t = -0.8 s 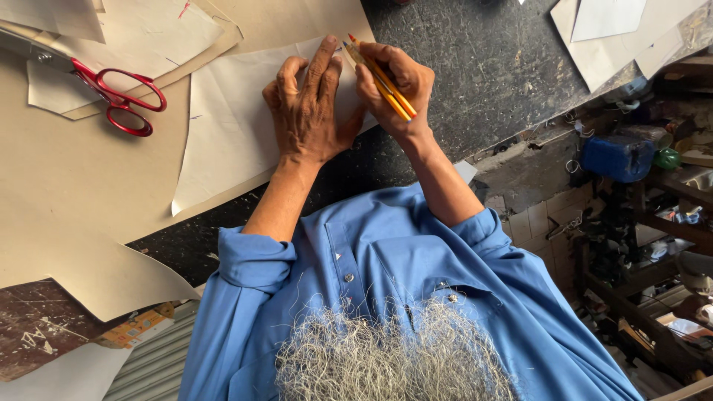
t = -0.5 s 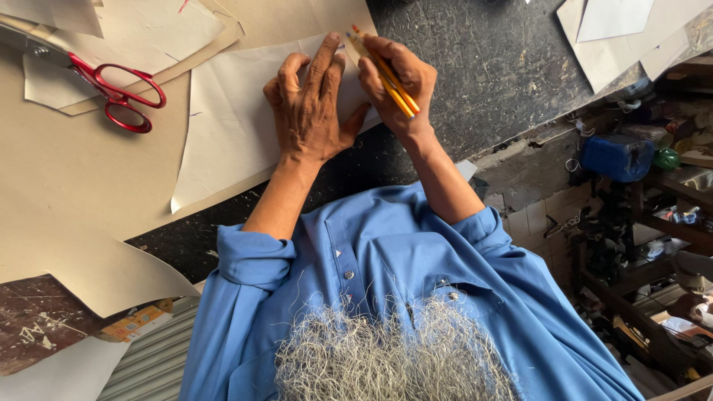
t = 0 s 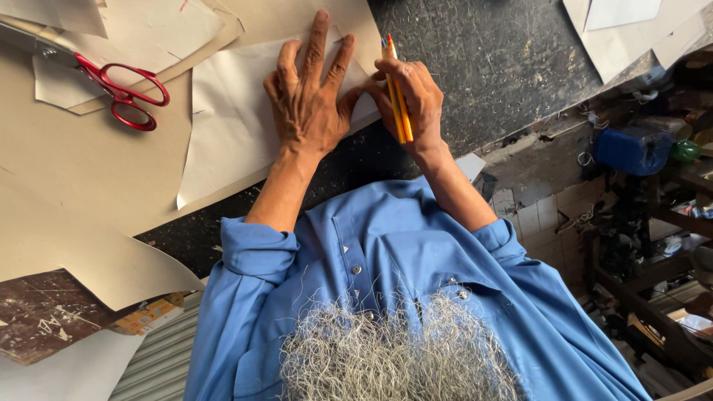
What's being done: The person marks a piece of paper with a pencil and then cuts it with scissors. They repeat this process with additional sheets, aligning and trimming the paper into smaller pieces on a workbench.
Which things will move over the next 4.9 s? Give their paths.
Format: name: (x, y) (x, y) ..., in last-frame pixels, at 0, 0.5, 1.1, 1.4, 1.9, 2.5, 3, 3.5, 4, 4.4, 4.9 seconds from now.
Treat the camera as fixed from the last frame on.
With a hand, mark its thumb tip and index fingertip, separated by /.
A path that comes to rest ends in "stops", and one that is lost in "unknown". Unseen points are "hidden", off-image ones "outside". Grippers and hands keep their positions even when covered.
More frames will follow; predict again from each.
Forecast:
bunch of yellow pencils: (398, 95) (365, 109) (377, 116) (363, 114) (393, 117) (326, 113) (331, 113) (339, 105) (344, 105) (344, 107) (336, 106)
red-handled scissors: (89, 68) (89, 68) (89, 68) (89, 68) (89, 68) (89, 68) (89, 68) (89, 68) (89, 68) outside outside
narrow white pattern piece with tan backing: (150, 37) (150, 37) (150, 37) (150, 37) (150, 37) (150, 37) (150, 37) (150, 37) (150, 37) (112, 45) outside
left hand: (362, 90)/(353, 39) (315, 133)/(287, 69) (235, 115)/(190, 68) (247, 149)/(221, 102) (190, 189)/(145, 168) (177, 186)/(154, 179) (179, 193)/(146, 182) (284, 142)/(241, 91) (144, 90)/(75, 55) (126, 89)/(65, 60) outside
right hand: (369, 87)/(380, 63) (346, 103)/(344, 81) (356, 114)/(370, 87) (349, 107)/(364, 86) (368, 114)/(390, 90) (327, 101)/(311, 88) (323, 107)/(316, 90) (322, 114)/(328, 78) (331, 112)/(338, 78) (328, 112)/(336, 80) (317, 108)/(326, 76)

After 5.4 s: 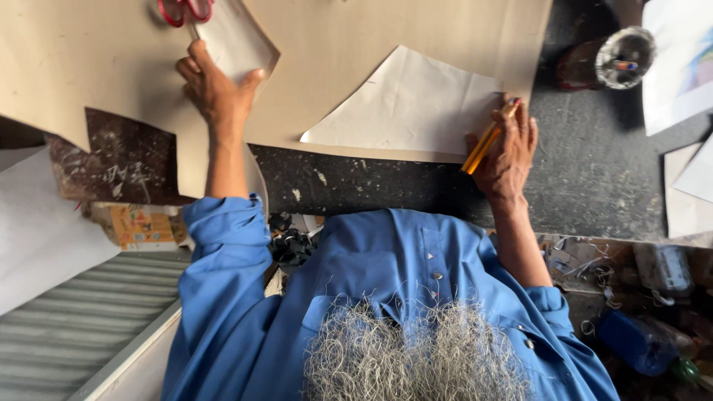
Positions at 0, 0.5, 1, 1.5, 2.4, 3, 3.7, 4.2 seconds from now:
bunch of yellow pencils: (489, 137) (490, 138) (404, 8) outside (410, 78) (371, 118) (438, 68) outside
narrow white pattern piece with tan backing: (238, 40) (285, 55) (253, 76) stops
large curved white pattern piece with tan border: hidden outside outside outside (292, 30) (252, 64) (252, 64) (235, 72)
plain white paper pattern piece: hidden hidden hidden hidden (145, 66) (193, 57) (385, 77) outside
left hand: (259, 75)/(200, 45) (266, 115)/(255, 72) (264, 1)/outside unknown
right hand: (469, 135)/(495, 112) (470, 136)/(494, 111) (391, 8)/outside outside (375, 68)/(397, 54) (339, 110)/(358, 97) (410, 70)/(430, 39) outside

